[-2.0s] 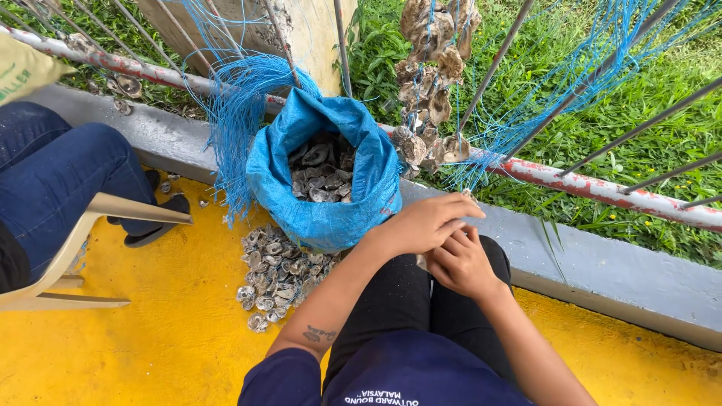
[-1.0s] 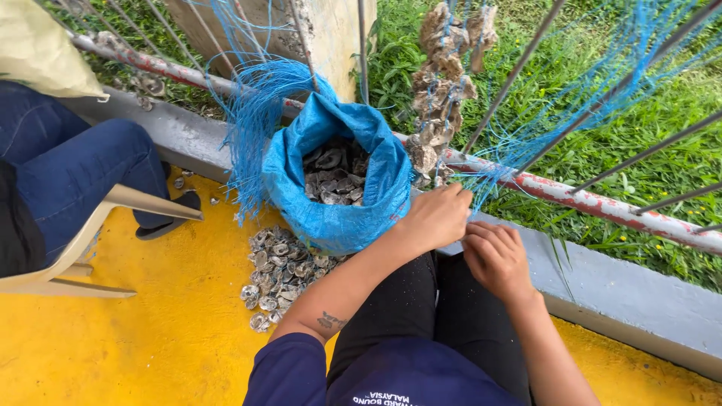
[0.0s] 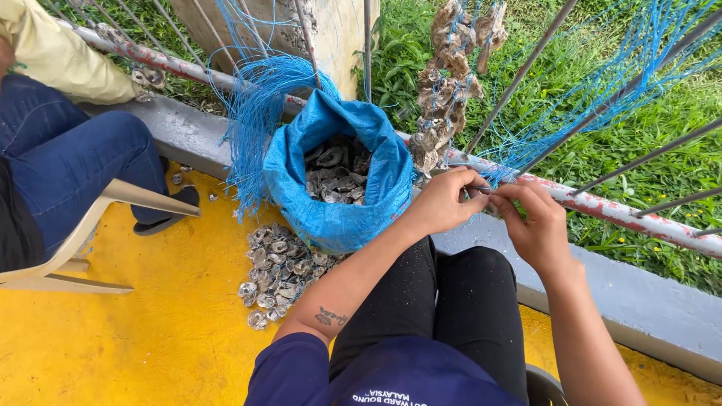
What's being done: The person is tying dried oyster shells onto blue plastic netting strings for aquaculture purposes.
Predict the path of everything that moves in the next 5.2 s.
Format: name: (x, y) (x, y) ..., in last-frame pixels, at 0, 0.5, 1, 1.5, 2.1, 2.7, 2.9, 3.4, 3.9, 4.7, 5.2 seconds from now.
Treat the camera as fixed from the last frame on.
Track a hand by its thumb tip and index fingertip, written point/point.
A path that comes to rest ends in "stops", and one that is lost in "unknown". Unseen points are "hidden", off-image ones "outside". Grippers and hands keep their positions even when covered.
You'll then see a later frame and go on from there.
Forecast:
small oyster shell: (487, 204) (486, 197) (482, 206) (485, 194) (472, 206) (476, 199) (479, 199) (480, 205) (463, 217) (470, 215) (468, 223)
left hand: (488, 201)/(486, 190) (492, 196)/(484, 189) (475, 196)/(480, 187) (472, 195)/(467, 186) (471, 183)/(472, 187) (469, 189)/(460, 189) (468, 194)/(460, 195) (472, 205)/(469, 201) (459, 197)/(453, 196) (469, 213)/(467, 206) (466, 220)/(465, 211)
right hand: (495, 200)/(499, 193) (497, 188)/(501, 185) (496, 181)/(496, 182) (481, 197)/(497, 168) (478, 195)/(485, 189) (493, 184)/(498, 182) (495, 182)/(502, 180) (491, 184)/(499, 184) (473, 215)/(473, 210) (481, 211)/(477, 212) (472, 217)/(472, 216)

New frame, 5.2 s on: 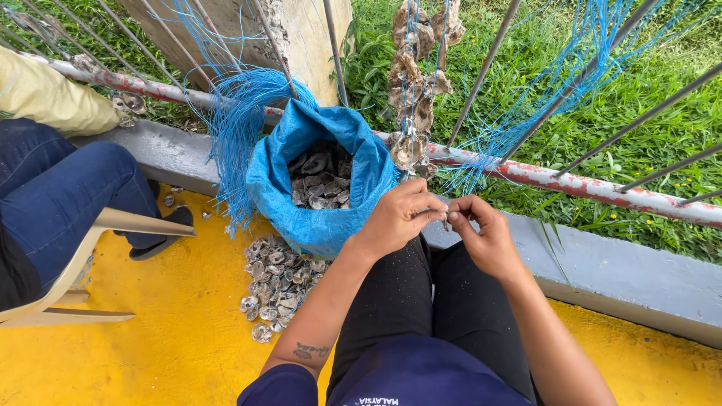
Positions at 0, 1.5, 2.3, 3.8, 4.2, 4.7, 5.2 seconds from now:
small oyster shell: (447, 221) (465, 217) (456, 220) (442, 212) (442, 210) (443, 208) (420, 218)
left hand: (443, 218)/(441, 209) (463, 217)/(461, 202) (435, 199)/(426, 199) (449, 207)/(446, 202) (444, 202)/(447, 193) (436, 197)/(438, 203) (428, 192)/(431, 197)
right hand: (451, 215)/(450, 214) (481, 201)/(482, 198) (470, 217)/(469, 211) (457, 211)/(457, 201) (457, 200)/(456, 193) (449, 204)/(451, 194) (443, 208)/(442, 199)

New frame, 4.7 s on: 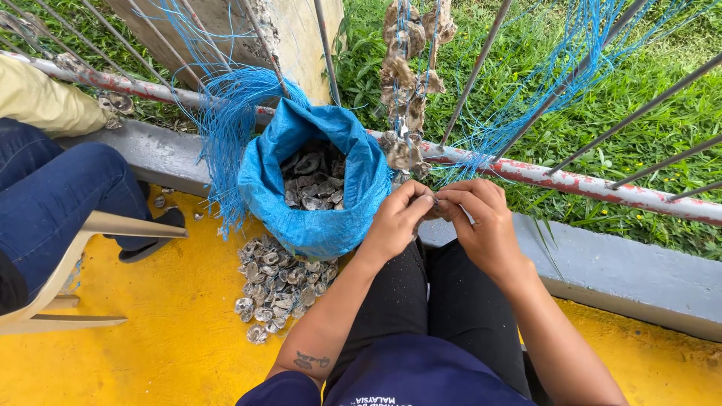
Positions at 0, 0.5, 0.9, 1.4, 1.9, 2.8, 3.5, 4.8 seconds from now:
small oyster shell: (437, 209) (413, 219) (410, 229) (424, 216) (437, 204) hidden hidden hidden
left hand: (429, 198)/(432, 203) (421, 192)/(425, 198) (423, 198)/(424, 202) (430, 206)/(424, 207) (435, 214)/(437, 196) (437, 227)/(442, 209) (449, 238)/(450, 227) outside
right hand: (442, 205)/(444, 195) (437, 208)/(435, 200) (431, 207)/(435, 198) (436, 212)/(440, 208) (449, 208)/(452, 204) (439, 233)/(442, 219) (437, 254)/(437, 244) unknown

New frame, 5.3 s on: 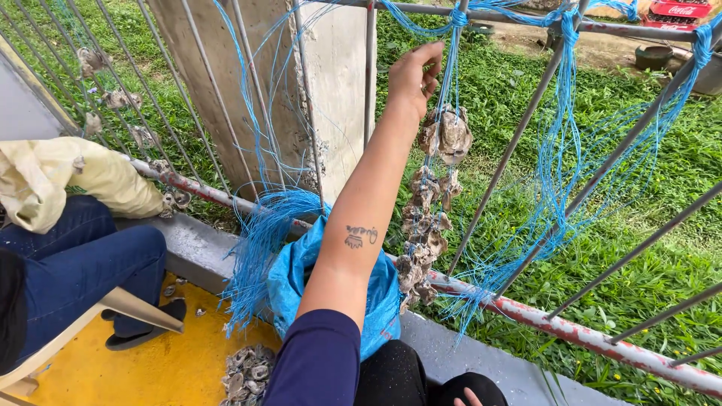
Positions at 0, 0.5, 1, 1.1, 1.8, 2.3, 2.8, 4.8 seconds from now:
thin blue plastic string: (438, 51) (414, 69) (348, 146) (348, 159) (441, 332) (464, 331) (503, 368) hidden
left hand: (442, 45)/(435, 49) (380, 92)/(379, 90) (256, 232)/(262, 236) (257, 258)/(265, 263) (432, 342)/(428, 336) (420, 339)/(423, 321) (327, 281)/(331, 269) (360, 217)/(364, 209)

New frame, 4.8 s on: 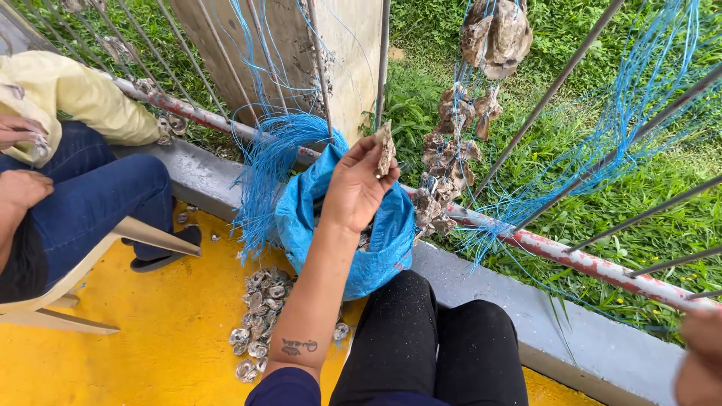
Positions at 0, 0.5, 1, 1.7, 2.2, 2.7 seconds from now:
rough beige oyster shell: (385, 150) (379, 155) (439, 133) (478, 117) (499, 125) (514, 156)
thin blue plastic string: hidden hidden (595, 216) (530, 130) (529, 122) (482, 120)
left hand: (373, 150)/(379, 141) (374, 160)/(377, 149) (431, 141)/(441, 125) (468, 116)/(496, 116) (487, 122)/(495, 115) (507, 145)/(505, 132)

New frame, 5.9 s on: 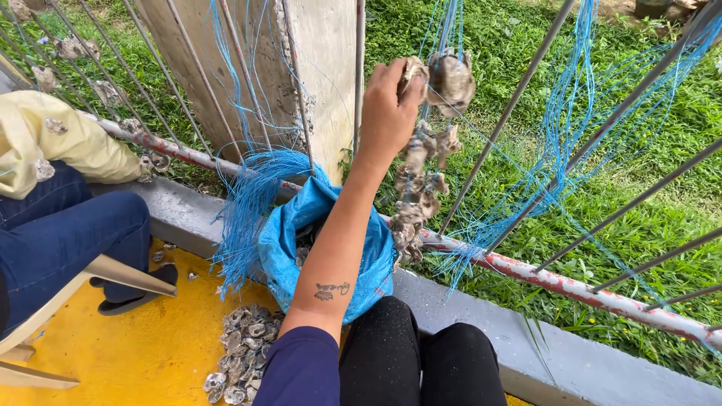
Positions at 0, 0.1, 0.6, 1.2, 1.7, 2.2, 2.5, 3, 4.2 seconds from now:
thin blue plastic string: hidden hidden hidden (504, 206) (443, 40) (438, 57) (434, 38) (441, 144) (418, 244)
left hand: (418, 78)/(408, 63) (421, 78)/(412, 62) (429, 74)/(426, 67) (427, 73)/(427, 73) (426, 68)/(426, 61) (428, 69)/(426, 64) (432, 70)/(430, 68) (429, 69)/(428, 67) (435, 72)/(434, 70)

